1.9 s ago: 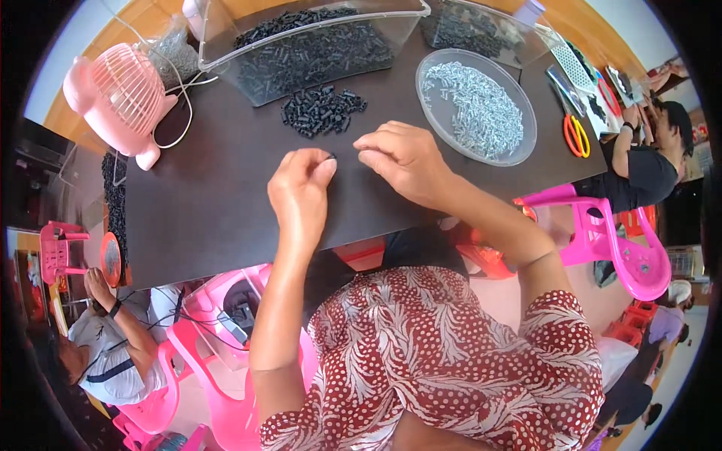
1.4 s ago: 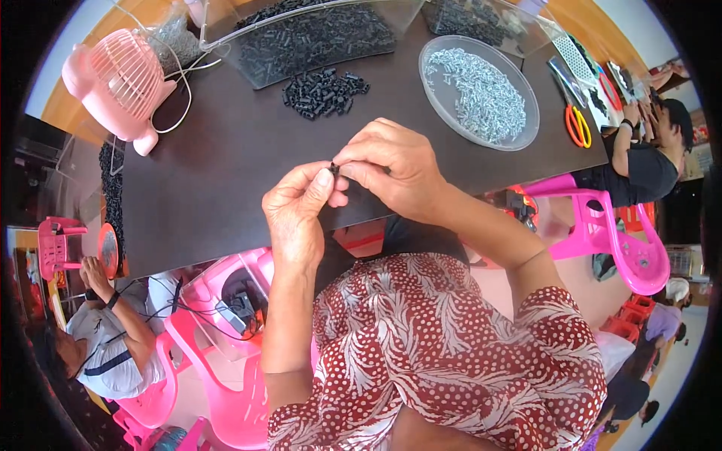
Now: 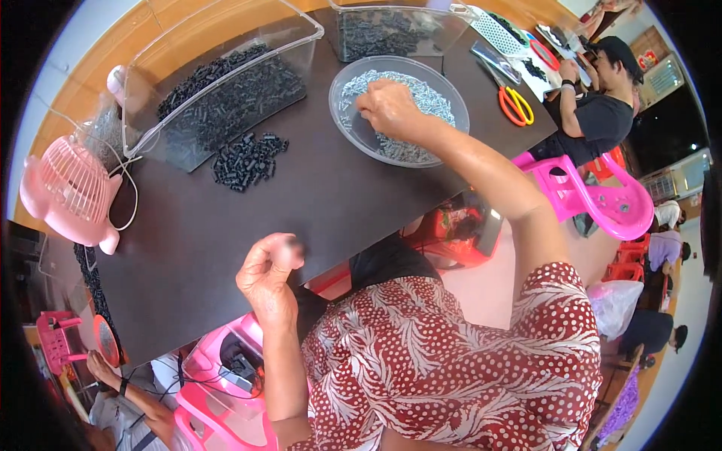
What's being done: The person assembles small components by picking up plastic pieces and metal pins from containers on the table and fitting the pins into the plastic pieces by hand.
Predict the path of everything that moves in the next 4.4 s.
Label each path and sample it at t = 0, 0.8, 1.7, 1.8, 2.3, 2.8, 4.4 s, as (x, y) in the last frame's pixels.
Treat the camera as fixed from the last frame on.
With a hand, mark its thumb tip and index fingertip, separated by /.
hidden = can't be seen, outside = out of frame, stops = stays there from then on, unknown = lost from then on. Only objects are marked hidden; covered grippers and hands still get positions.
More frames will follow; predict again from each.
black plastic sleeve: (294, 245) (288, 237) (273, 238) (272, 238) (264, 239) (269, 243) (275, 245)
left hand: (289, 245)/(286, 237) (285, 241)/(282, 231) (273, 247)/(270, 236) (277, 250)/(270, 238) (264, 245)/(259, 235) (269, 248)/(261, 237) (272, 250)/(268, 238)
right hand: (366, 110)/(367, 109) (303, 217)/(299, 213) (292, 261)/(265, 247) (296, 278)/(265, 253) (290, 158)/(286, 154) (272, 177)/(272, 172) (276, 235)/(270, 233)

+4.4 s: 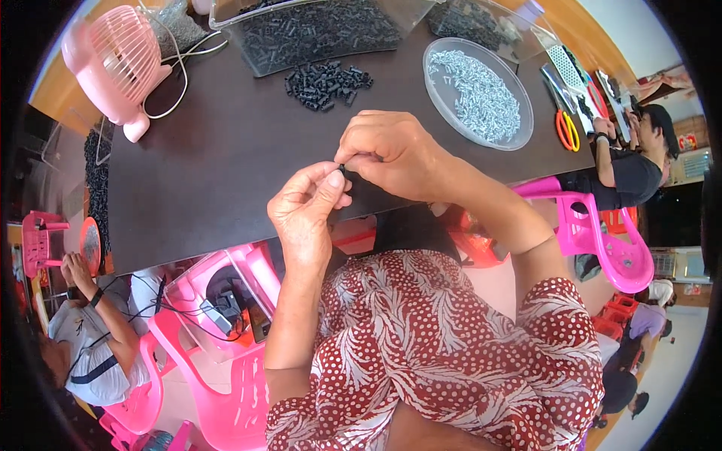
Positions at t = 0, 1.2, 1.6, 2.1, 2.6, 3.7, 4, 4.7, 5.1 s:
black plastic sleeve: (342, 171) (340, 178) (346, 184) (344, 177) (340, 187) (340, 180) (334, 183) (334, 181) (338, 188)
left hand: (338, 175)/(335, 163) (329, 170)/(332, 166) (334, 175)/(340, 172) (334, 176)/(339, 176) (327, 178)/(339, 176) (333, 176)/(337, 171) (326, 174)/(331, 174) (314, 172)/(333, 172) (324, 185)/(339, 184)
right hand: (351, 159)/(348, 155) (343, 189)/(336, 158) (347, 190)/(338, 157) (349, 189)/(339, 161) (351, 171)/(343, 163) (350, 169)/(345, 158) (344, 190)/(337, 158) (340, 187)/(336, 157) (342, 193)/(335, 167)

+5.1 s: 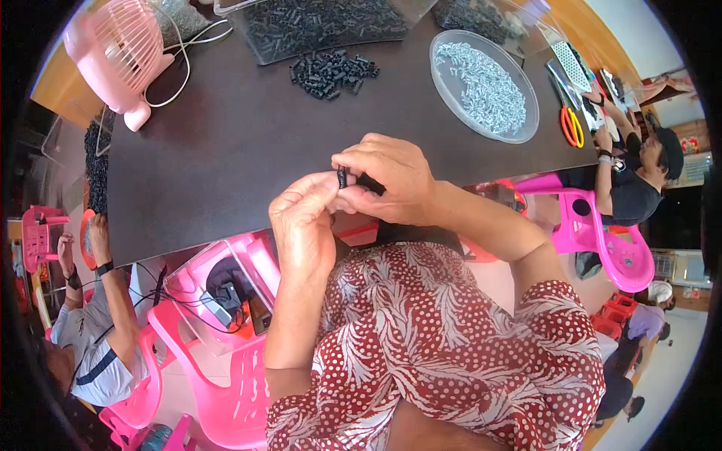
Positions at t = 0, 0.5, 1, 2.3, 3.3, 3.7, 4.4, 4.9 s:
black plastic sleeve: (342, 180) (344, 188) (408, 93) hidden hidden hidden hidden hidden
black plastic sleeve: hidden hidden hidden hidden (329, 105) (324, 108) (341, 148) (344, 167)
left hand: (327, 177)/(343, 176) (331, 184)/(336, 176) (325, 162)/(326, 146) (348, 131)/(338, 125) (322, 118)/(318, 102) (322, 114)/(315, 104) (334, 149)/(336, 149) (329, 160)/(336, 168)
right hand: (346, 186)/(339, 159) (343, 189)/(341, 172) (405, 107)/(407, 81) outside (348, 106)/(344, 97) (349, 107)/(347, 101) (351, 149)/(345, 136) (353, 175)/(347, 155)

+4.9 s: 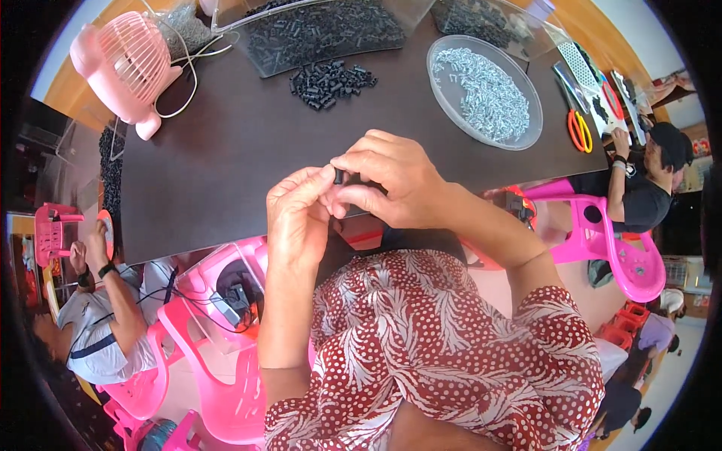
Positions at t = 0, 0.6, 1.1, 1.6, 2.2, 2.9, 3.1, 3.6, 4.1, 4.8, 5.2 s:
black plastic sleeve: (338, 176) (347, 174) (354, 172) (353, 176) (356, 167) (361, 170) (363, 171) (356, 175) (347, 172) (334, 168) (334, 167)
small silver metal pin: hidden hidden hidden hidden hidden (437, 95) (382, 154) hidden hidden hidden hidden
left hand: (326, 169)/(332, 177) (336, 184)/(326, 167) (354, 180)/(349, 171) (360, 184)/(347, 172) (357, 173)/(352, 161) (358, 176)/(358, 165) (361, 177)/(359, 165) (352, 178)/(352, 171) (338, 171)/(338, 162) (332, 171)/(332, 162) (333, 170)/(332, 162)
right hand: (347, 184)/(342, 165) (345, 181)/(342, 175) (406, 137)/(405, 134) (455, 73)/(444, 68) (457, 101)/(459, 98) (452, 101)/(446, 95) (392, 152)/(386, 142) (366, 180)/(356, 158) (368, 193)/(347, 165) (367, 97)/(370, 92) (377, 102)/(381, 96)

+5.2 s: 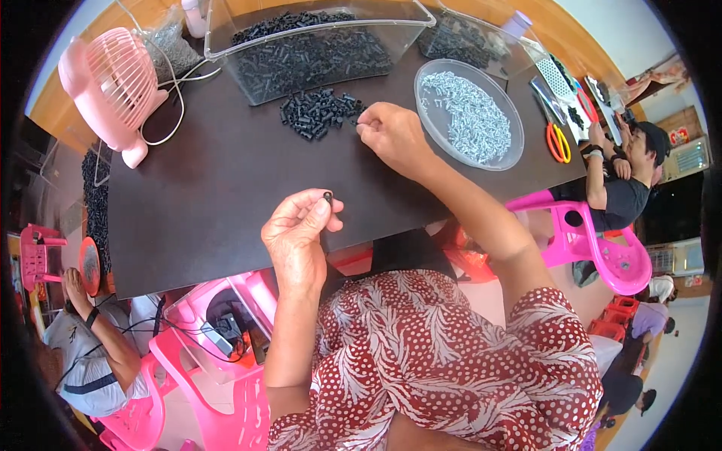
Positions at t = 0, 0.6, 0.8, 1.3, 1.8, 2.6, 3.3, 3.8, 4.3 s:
black plastic sleeve: (327, 197) (322, 176) (323, 181) (328, 192) (331, 198) (331, 199) (336, 213) (340, 215) (339, 220)
black plastic insert: (355, 123) (335, 185) (333, 191) (332, 185) (331, 192) (332, 191) (333, 199) (337, 204) (337, 213)
left hand: (326, 201)/(324, 193) (322, 181)/(318, 175) (322, 187)/(318, 180) (326, 196)/(326, 189) (329, 200)/(325, 192) (325, 198)/(327, 193) (329, 203)/(331, 199) (328, 211)/(337, 204) (329, 218)/(332, 209)
right hand: (363, 128)/(366, 122) (349, 187)/(343, 176) (345, 194)/(347, 187) (343, 182)/(336, 173) (341, 184)/(344, 183) (347, 193)/(342, 184) (344, 217)/(337, 188) (346, 220)/(337, 189) (343, 227)/(334, 201)

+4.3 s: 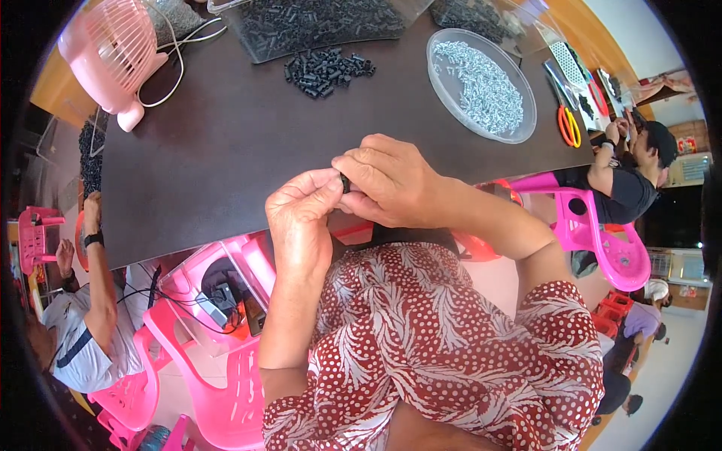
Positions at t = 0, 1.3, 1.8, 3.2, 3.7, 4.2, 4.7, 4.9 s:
black plastic sleeve: hidden hidden hidden (335, 133) (326, 145) (334, 149) (342, 153) (341, 150)
left hand: (334, 182)/(337, 173) (337, 177)/(352, 180) (323, 165)/(325, 149) (335, 143)/(329, 129) (332, 152)/(323, 137) (339, 159)/(335, 142) (340, 154)/(336, 143) (339, 152)/(335, 141)
right hand: (349, 193)/(341, 162) (353, 188)/(349, 161) outside (351, 120)/(348, 122) (342, 145)/(343, 140) (356, 162)/(348, 143) (458, 73)/(453, 69) (450, 72)/(451, 73)

